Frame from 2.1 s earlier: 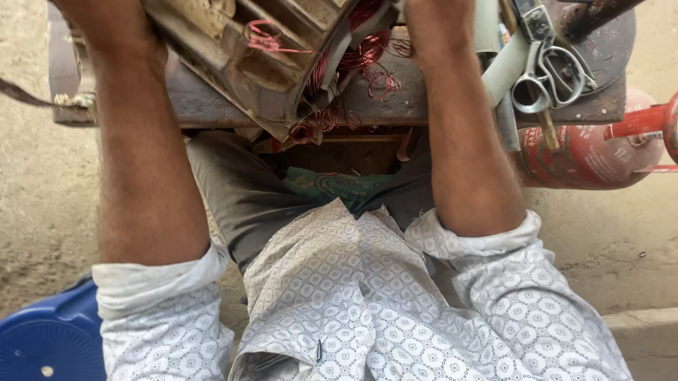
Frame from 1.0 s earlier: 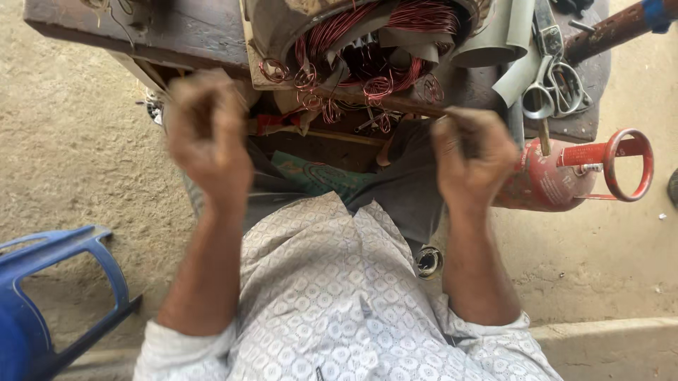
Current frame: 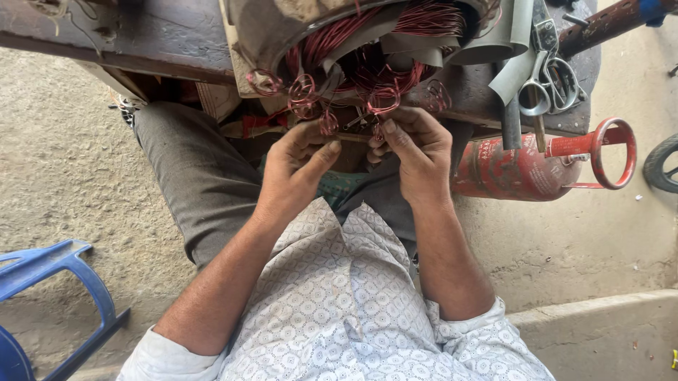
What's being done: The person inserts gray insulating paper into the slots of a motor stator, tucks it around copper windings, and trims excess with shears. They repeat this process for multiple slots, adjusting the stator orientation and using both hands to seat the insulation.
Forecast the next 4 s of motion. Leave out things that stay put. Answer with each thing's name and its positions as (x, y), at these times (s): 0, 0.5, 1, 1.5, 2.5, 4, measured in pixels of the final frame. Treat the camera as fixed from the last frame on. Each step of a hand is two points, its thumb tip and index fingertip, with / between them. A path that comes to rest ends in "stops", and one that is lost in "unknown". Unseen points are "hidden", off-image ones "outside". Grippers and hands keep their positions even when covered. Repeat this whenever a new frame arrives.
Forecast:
left hand: (336, 145)/(333, 126) (355, 138)/(354, 113) (374, 150)/(343, 92) (364, 147)/(346, 91) (383, 162)/(360, 94) (371, 169)/(362, 103)
right hand: (393, 125)/(386, 117) (377, 138)/(368, 135) (364, 148)/(357, 142) (354, 149)/(350, 144) (408, 115)/(416, 110) (397, 122)/(404, 112)

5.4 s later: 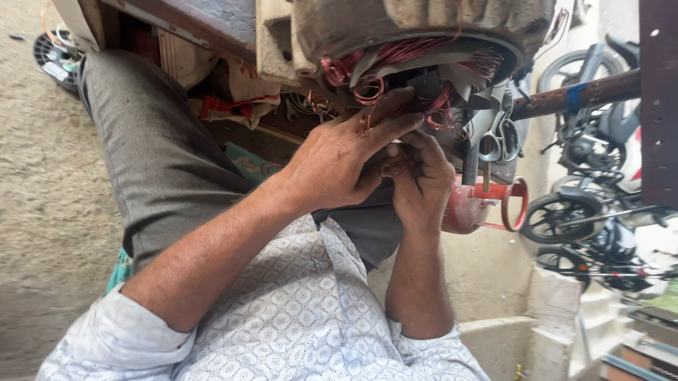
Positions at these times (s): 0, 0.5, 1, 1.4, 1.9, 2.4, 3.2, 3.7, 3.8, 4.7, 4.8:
left hand: (378, 170)/(419, 114) (366, 168)/(404, 112) (376, 178)/(412, 116) (371, 188)/(394, 135) (358, 176)/(362, 139) (359, 130)/(348, 133) (370, 157)/(356, 110) (363, 140)/(365, 111) (352, 128)/(359, 109) (354, 118)/(366, 116) (352, 112)/(368, 109)
right hand: (394, 146)/(399, 133) (433, 139)/(463, 127) (429, 142)/(442, 132) (410, 159)/(404, 149) (380, 168)/(367, 141) (342, 200)/(324, 180) (392, 169)/(415, 148) (379, 159)/(409, 118) (382, 164)/(404, 120) (417, 147)/(423, 138) (423, 146)/(429, 139)

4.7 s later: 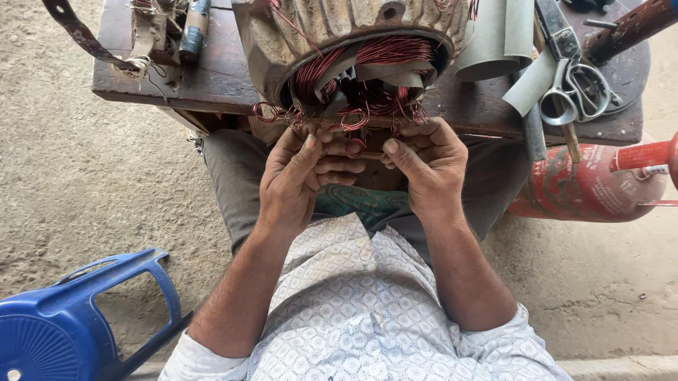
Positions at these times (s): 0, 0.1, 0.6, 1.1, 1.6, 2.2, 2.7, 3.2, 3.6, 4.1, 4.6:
gray insulating paper strip: (531, 84) (531, 84) (531, 84) (531, 84) (531, 84) (531, 84) (531, 84) (531, 84) (542, 82) (396, 162) (361, 146)
left hand: (309, 137)/(327, 131) (298, 135)/(320, 127) (331, 155)/(335, 131) (342, 176)/(349, 159) (326, 186)/(332, 172) (291, 164)/(291, 152) (368, 193)/(367, 180) (507, 145)/(511, 97) (465, 186)/(463, 169) (386, 180)/(382, 161) (346, 158)/(348, 151)
right hand: (394, 142)/(404, 131) (399, 140)/(409, 131) (380, 149)/(391, 132) (374, 152)/(392, 130) (388, 136)/(397, 129) (366, 177)/(370, 167) (510, 117)/(526, 109) (554, 113)/(576, 100) (551, 119)/(553, 99) (438, 147)/(436, 145) (405, 138)/(406, 133)

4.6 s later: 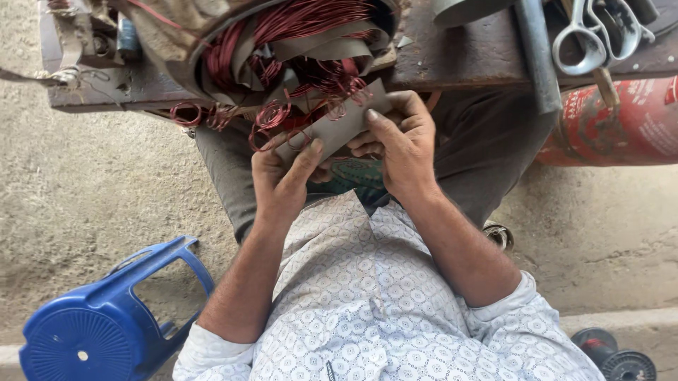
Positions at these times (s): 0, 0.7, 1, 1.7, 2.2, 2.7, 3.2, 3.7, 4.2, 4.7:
gray insulating paper strip: (334, 125) (313, 193) (320, 193) (310, 176) (299, 151) (295, 168) (294, 169) (304, 139) (309, 115) (335, 103)
left hand: (310, 145)/(314, 135) (299, 199)/(298, 198) (307, 200)/(303, 199) (298, 192)/(298, 185) (275, 165)/(277, 163) (267, 169)/(272, 168) (267, 173)/(272, 171) (278, 150)/(279, 145) (285, 136)/(288, 134) (305, 119)/(310, 118)
right hand: (377, 111)/(380, 104) (327, 102)/(340, 79) (308, 99)/(338, 77) (367, 120)/(357, 94) (350, 125)/(354, 109) (364, 123)/(359, 116) (355, 127)/(351, 120) (366, 119)/(364, 105) (379, 119)/(382, 102) (381, 94)/(366, 97)

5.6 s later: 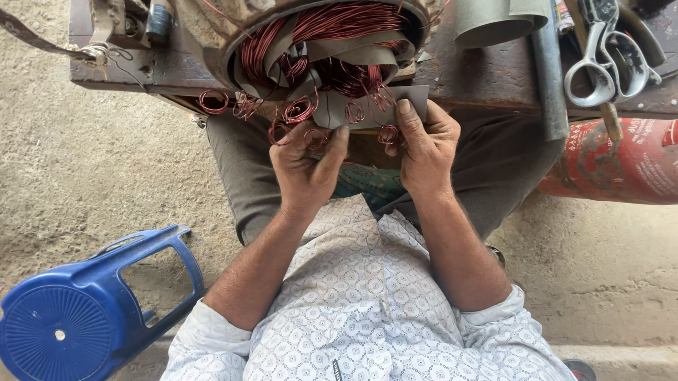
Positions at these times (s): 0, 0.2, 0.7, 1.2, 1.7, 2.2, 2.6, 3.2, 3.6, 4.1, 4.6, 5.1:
gray insulating paper strip: (371, 108) (371, 108) (372, 109) (368, 106) (374, 99) (364, 110) (370, 110) (365, 100) (399, 109) (429, 100) (431, 106) (409, 113)
left hand: (343, 129)/(344, 130) (345, 133)/(343, 140) (336, 130)/(339, 136) (333, 119)/(333, 116) (332, 126)/(331, 122) (335, 132)/(341, 132) (358, 134)/(360, 142) (329, 127)/(335, 134) (362, 151)/(346, 109) (360, 122)/(369, 109) (350, 117)/(356, 125) (350, 97)/(347, 86)
right hand: (407, 103)/(393, 105) (407, 105)/(395, 105) (408, 108)/(393, 110) (408, 105)/(392, 113) (412, 94)/(396, 98) (399, 113)/(381, 122) (404, 113)/(391, 122) (404, 100)/(389, 107) (424, 110)/(415, 118) (447, 103)/(438, 99) (444, 102)/(436, 98) (412, 113)/(403, 117)

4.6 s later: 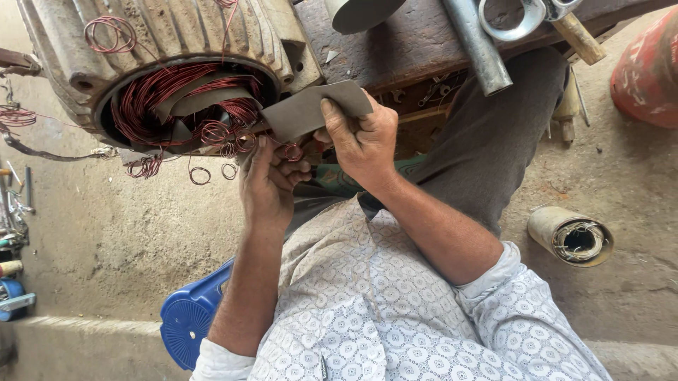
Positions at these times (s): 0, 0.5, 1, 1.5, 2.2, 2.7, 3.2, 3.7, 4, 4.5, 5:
gray insulating paper strip: (316, 110) (314, 119) (335, 111) (272, 93) (278, 91) (316, 101) (309, 95) (281, 105) (282, 110) (275, 106) (273, 114)
left hand: (260, 142)/(280, 143) (258, 124)/(261, 113) (258, 121)/(265, 118) (260, 136)/(260, 122) (320, 163)/(287, 131) (315, 160)/(291, 122) (299, 159)/(293, 143) (275, 163)/(277, 150) (276, 159)/(278, 150) (258, 163)/(254, 155) (253, 166)/(271, 164)
right hand: (326, 102)/(321, 100) (314, 119)/(312, 124) (334, 113)/(327, 115) (263, 112)/(266, 98) (270, 101)/(272, 99) (292, 96)/(291, 103) (298, 92)/(299, 92) (267, 112)/(275, 105) (274, 116)/(275, 115) (268, 116)/(279, 103) (269, 123)/(280, 108)

